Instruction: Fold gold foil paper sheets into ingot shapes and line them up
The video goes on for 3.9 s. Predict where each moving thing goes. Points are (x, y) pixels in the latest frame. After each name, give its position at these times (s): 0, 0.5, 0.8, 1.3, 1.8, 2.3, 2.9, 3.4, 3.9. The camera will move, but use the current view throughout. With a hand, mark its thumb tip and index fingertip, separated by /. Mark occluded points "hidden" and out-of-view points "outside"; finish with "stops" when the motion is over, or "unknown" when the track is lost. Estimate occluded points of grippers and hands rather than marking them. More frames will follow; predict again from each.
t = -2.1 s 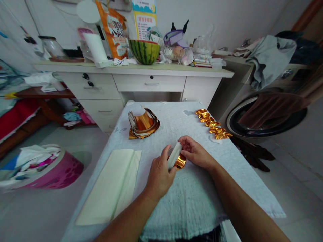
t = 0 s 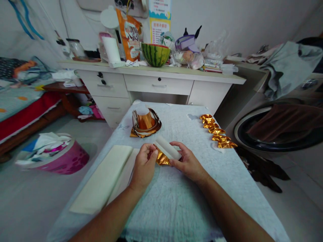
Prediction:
gold foil paper sheet: (165, 152) (166, 150) (166, 152) (167, 156) (168, 160) stops
left hand: (158, 150)/(156, 150) (166, 157)/(161, 144) (163, 157)/(163, 145) (160, 160)/(165, 148) (163, 163)/(171, 155) (166, 165)/(172, 157) (166, 169)/(172, 157) (165, 170)/(172, 157) (168, 172)/(172, 156)
right hand: (169, 162)/(170, 146) (169, 159)/(171, 144) (175, 158)/(176, 141) (180, 167)/(171, 158) (175, 167)/(171, 172) (176, 173)/(171, 176) (174, 169)/(172, 171) stops

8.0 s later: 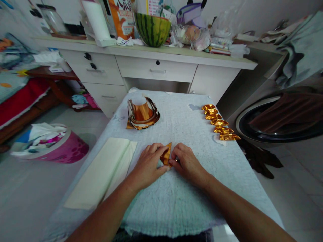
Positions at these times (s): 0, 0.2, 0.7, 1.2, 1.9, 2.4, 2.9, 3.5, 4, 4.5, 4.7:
left hand: (167, 165)/(171, 150) (165, 160)/(170, 149) (166, 161)/(167, 160) stops
right hand: (172, 161)/(173, 161) (171, 161)/(172, 161) (171, 163)/(172, 161) (173, 163)/(172, 160) (170, 164)/(172, 161) (178, 159)/(180, 153) (175, 162)/(175, 153) (174, 161)/(176, 163) (173, 160)/(175, 163) (171, 163)/(175, 163) (171, 164)/(176, 161)

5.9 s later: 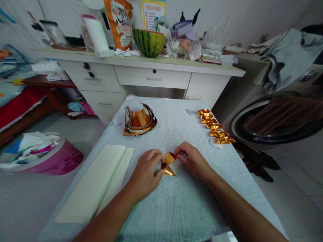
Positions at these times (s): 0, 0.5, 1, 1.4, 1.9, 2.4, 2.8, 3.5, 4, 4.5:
left hand: (161, 170)/(165, 166) (158, 161)/(163, 162) (156, 159)/(164, 160) (160, 160)/(165, 160) (158, 158)/(163, 158) (159, 162)/(165, 162) (162, 176)/(165, 171) (163, 175)/(166, 174) (163, 172)/(169, 175) (162, 170)/(164, 174)
right hand: (180, 155)/(176, 155) (180, 159)/(175, 158) (181, 166)/(172, 164) (184, 175)/(172, 165) (176, 176)/(170, 168) (174, 176)/(171, 175) (175, 176)/(173, 175) (175, 177)/(173, 174) (176, 175)/(173, 175) (177, 169)/(173, 170)

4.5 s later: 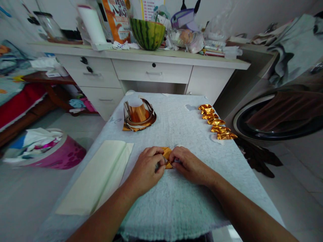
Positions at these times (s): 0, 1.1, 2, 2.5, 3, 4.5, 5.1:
left hand: (161, 165)/(163, 169) (162, 164)/(162, 168) (162, 165)/(164, 163) (157, 166)/(164, 163) (155, 168)/(164, 163) (159, 158)/(164, 159) (156, 161)/(160, 163)
right hand: (176, 164)/(173, 165) (183, 166)/(173, 166) (169, 166)/(170, 164) (171, 167)/(170, 163) (177, 170)/(171, 165) (177, 161)/(171, 162) (179, 161)/(172, 161)

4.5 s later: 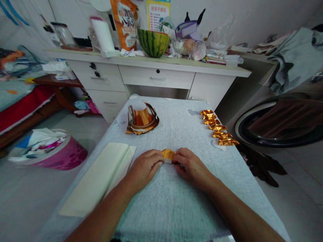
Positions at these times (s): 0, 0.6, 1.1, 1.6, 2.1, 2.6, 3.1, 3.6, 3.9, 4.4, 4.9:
left hand: (161, 162)/(166, 164) (158, 165)/(162, 167) (160, 162)/(162, 163) (160, 164)/(164, 163) (164, 164)/(168, 164) (161, 163)/(165, 158) (161, 161)/(161, 164) (160, 159)/(158, 162) (160, 158)/(158, 160) (158, 157)/(159, 157) (156, 159)/(162, 160)
right hand: (179, 166)/(172, 166) (181, 166)/(174, 166) (179, 164)/(174, 166) (178, 164)/(175, 165) (176, 164)/(173, 168) (177, 162)/(174, 163) (175, 160)/(173, 162) (174, 157)/(175, 160) (174, 157)/(175, 158) (175, 156)/(175, 156) (177, 158)/(172, 160)

